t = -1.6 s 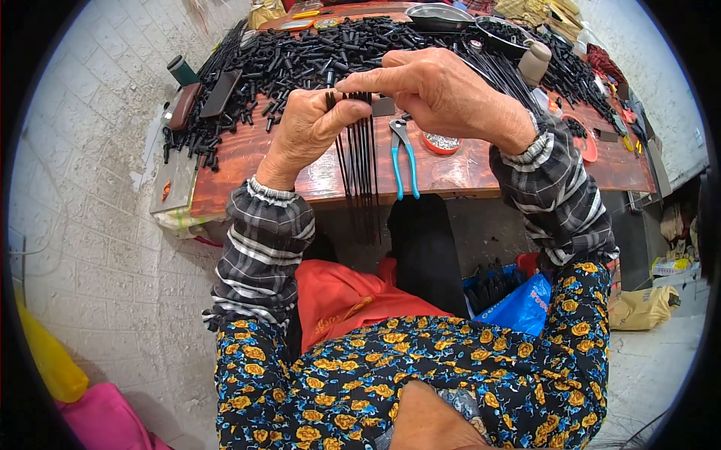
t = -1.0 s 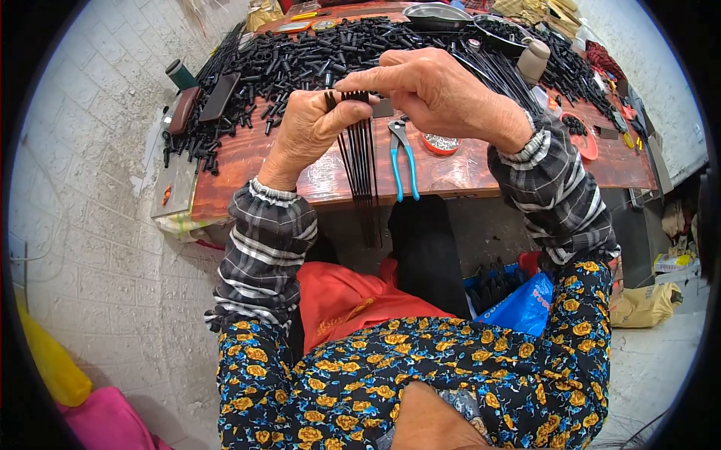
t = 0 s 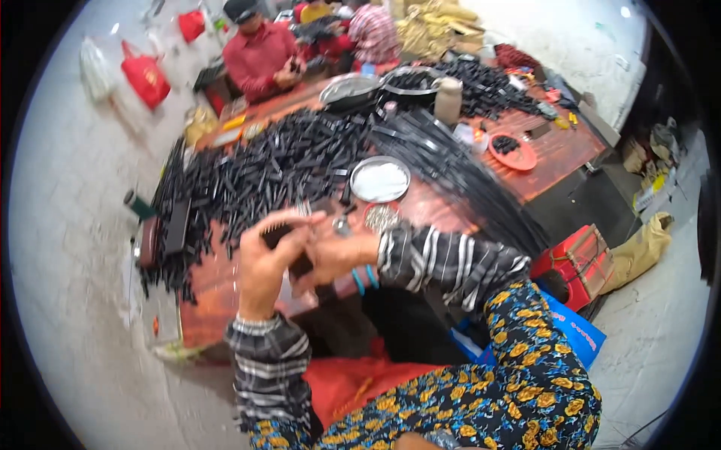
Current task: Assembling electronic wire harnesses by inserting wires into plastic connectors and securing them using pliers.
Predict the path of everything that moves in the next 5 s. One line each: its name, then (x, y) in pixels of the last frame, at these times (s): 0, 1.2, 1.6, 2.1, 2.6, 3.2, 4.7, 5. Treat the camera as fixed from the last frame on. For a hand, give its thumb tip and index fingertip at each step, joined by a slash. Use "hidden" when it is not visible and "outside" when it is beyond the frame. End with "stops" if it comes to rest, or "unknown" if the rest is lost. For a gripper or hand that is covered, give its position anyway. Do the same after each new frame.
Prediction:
bundle of black metal ribs: (295, 256) (312, 296) (309, 296) (326, 323) (321, 316) (324, 308) hidden (325, 312)
thin silver wire: hidden hidden hidden (335, 435) (300, 364) (274, 317) hidden (306, 367)
left hand: (303, 231)/(308, 219) (327, 256)/(311, 229) stops
right hand: (296, 295)/(299, 273) (379, 179)/(379, 173) (388, 170)/(386, 170) (321, 204)/(307, 204) (316, 207)/(301, 205) (320, 200)/(301, 202) (315, 200)/(308, 201) (307, 201)/(298, 202)

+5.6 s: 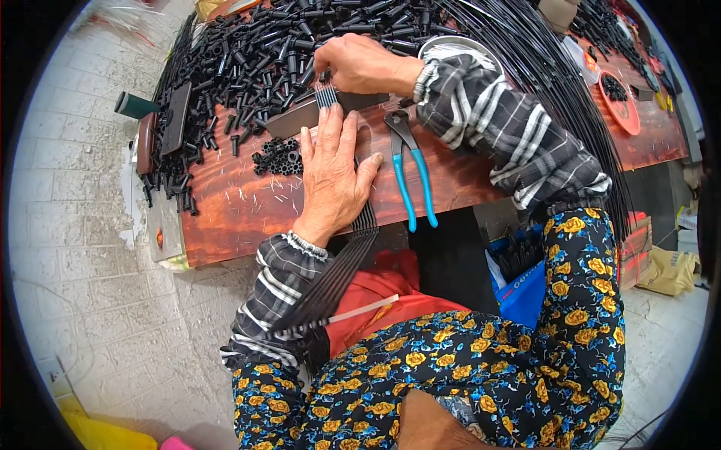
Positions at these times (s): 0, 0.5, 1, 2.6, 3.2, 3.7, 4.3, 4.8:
bundle of black metal ribs: (360, 238) (360, 223) (363, 230) (360, 239) stops
thin silver wire: (329, 321) (308, 214) (325, 275) (316, 315) (317, 322) (318, 320) (319, 318) (324, 317)
right hand: (332, 78)/(319, 70) (469, 66)/(469, 57) (469, 63)/(468, 57) (366, 80)/(348, 72) (365, 79)/(346, 76) (363, 79)/(344, 76) (369, 73)/(345, 74) (370, 68)/(341, 70)

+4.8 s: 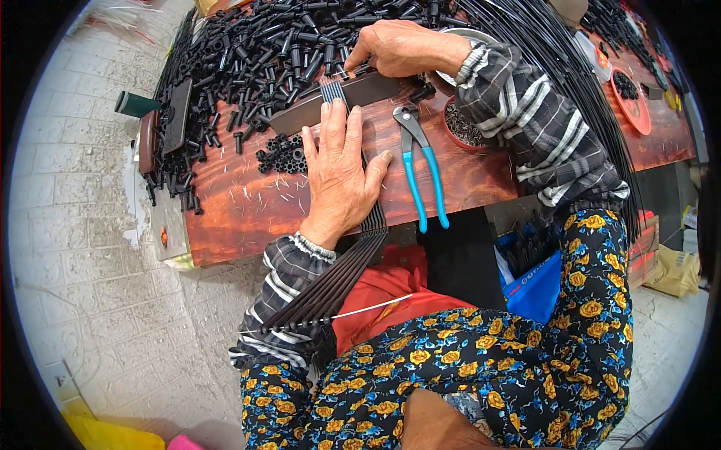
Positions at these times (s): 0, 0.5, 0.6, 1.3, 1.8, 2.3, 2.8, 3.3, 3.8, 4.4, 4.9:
bundle of black metal ribs: (370, 238) (371, 239) (371, 239) (372, 236) (372, 237) (372, 237) (374, 236) (372, 236) (374, 229) (330, 198) (383, 243)
thin silver wire: (331, 318) (339, 312) (340, 311) (348, 301) (350, 299) (353, 297) (356, 297) (351, 299) (346, 261) hidden hidden
right hand: (377, 62)/(347, 64) (379, 61)/(344, 65) (379, 60)/(345, 64) (378, 62)/(343, 65) (372, 65)/(342, 67) (360, 69)/(336, 66) (365, 66)/(338, 70) (369, 64)/(337, 70) (346, 61)/(319, 51) (345, 255)/(320, 222) unknown

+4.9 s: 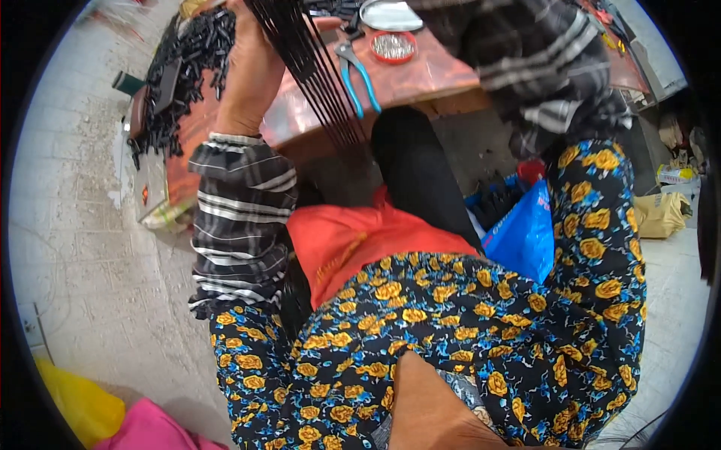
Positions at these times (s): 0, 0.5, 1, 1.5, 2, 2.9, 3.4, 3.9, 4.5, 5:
bundle of black metal ribs: (315, 73) (327, 176) (294, 104) (327, 102) (351, 165) (317, 162) (355, 213) (359, 216) stops
thin silver wire: hidden (357, 207) (335, 115) hidden hidden (299, 140) (313, 140) (318, 137) (318, 142) (324, 141)
thin silver wire: hidden (354, 202) (323, 98) hidden hidden (302, 129) (317, 128) (317, 129) (306, 139) (311, 141)
left hand: outside/(310, 32) (281, 91)/(311, 94) (207, 123)/(224, 105) (278, 148)/(289, 137) (372, 204)/(373, 200) (212, 74)/(250, 43) (286, 174)/(293, 166) (278, 150)/(285, 145) (302, 161)/(304, 156) (304, 167)/(310, 159)
right hand: outside outside/(221, 23) (269, 126)/(258, 87) outside/(358, 5) (317, 137)/(312, 123) (320, 182)/(304, 185) (316, 171)/(321, 188) (314, 170)/(318, 190) (313, 179)/(322, 193) (318, 177)/(316, 187)

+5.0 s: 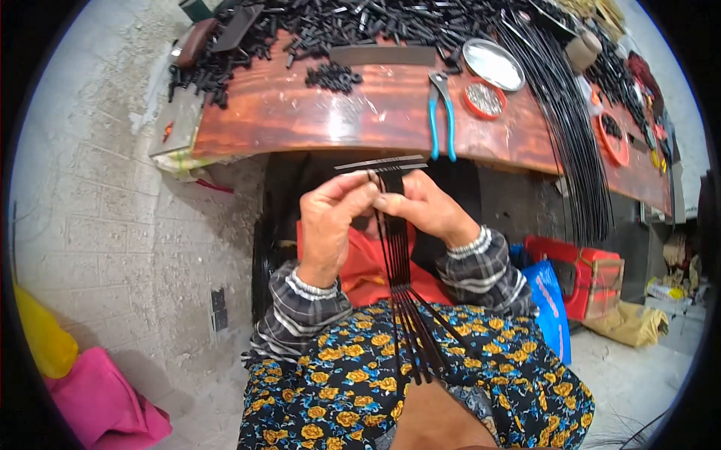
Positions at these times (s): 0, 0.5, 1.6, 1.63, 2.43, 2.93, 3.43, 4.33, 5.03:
bundle of black metal ribs: (398, 259) (394, 243) (394, 239) (391, 238) (390, 229) (394, 237) (396, 235) (404, 241) (409, 251)
thin silver wire: (392, 168) (395, 161) (398, 159) (395, 158) (394, 152) (397, 157) (402, 159) (390, 154) (394, 158)
thin silver wire: (379, 162) (396, 152) (397, 151) (393, 151) (396, 144) (400, 149) (405, 151) (394, 146) (406, 148)
black plastic tube connector: hidden hidden hidden hidden hidden hidden (262, 60) (270, 72) (365, 139)
black plastic tube connector: hidden hidden hidden hidden hidden hidden hidden (241, 85) (332, 148)
left hand: (363, 186)/(370, 178) (355, 159)/(366, 156) (341, 143)/(358, 141) (332, 139)/(349, 136) (241, 74)/(239, 69) (238, 64)/(241, 56) (261, 66)/(259, 59) (268, 80)/(267, 71) (357, 138)/(359, 120)
right hand: (374, 202)/(365, 209) (377, 192)/(366, 198) (381, 188)/(375, 202) (381, 188)/(376, 203) (384, 178)/(380, 194) (388, 184)/(382, 200) (389, 183)/(383, 200) (381, 182)/(374, 202) (388, 189)/(377, 207)

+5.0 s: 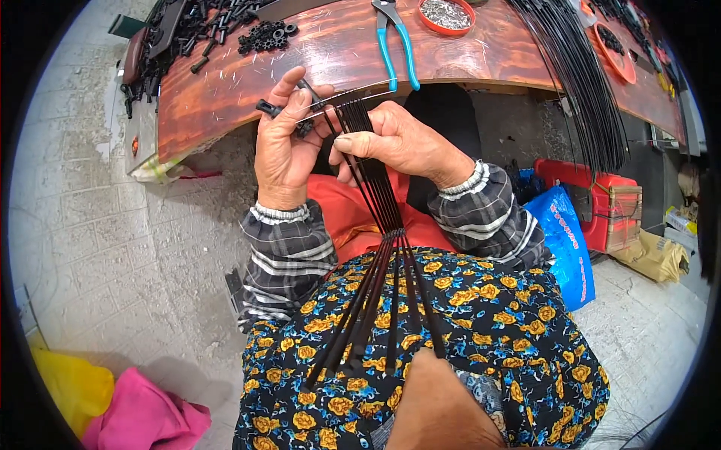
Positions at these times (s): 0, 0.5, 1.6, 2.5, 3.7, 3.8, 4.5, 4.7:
thin silver wire: (355, 90) (358, 89) (343, 90) (349, 83) (341, 90) (339, 92) stops
black plastic tube connector: (276, 112) (274, 118) (271, 127) (273, 136) stops
left hand: (298, 94)/(299, 74) (303, 104)/(301, 74) (305, 103)/(307, 88) (306, 108)/(305, 94) (297, 115)/(297, 94) (297, 115)/(296, 94) (296, 114)/(288, 82) (295, 117)/(289, 86)
right hand: (339, 142)/(337, 162) (341, 140)/(338, 161) (328, 146)/(331, 156) (333, 125)/(355, 144) (334, 136)/(334, 141) (334, 135)/(336, 142) (332, 129)/(349, 146) (334, 130)/(346, 148)

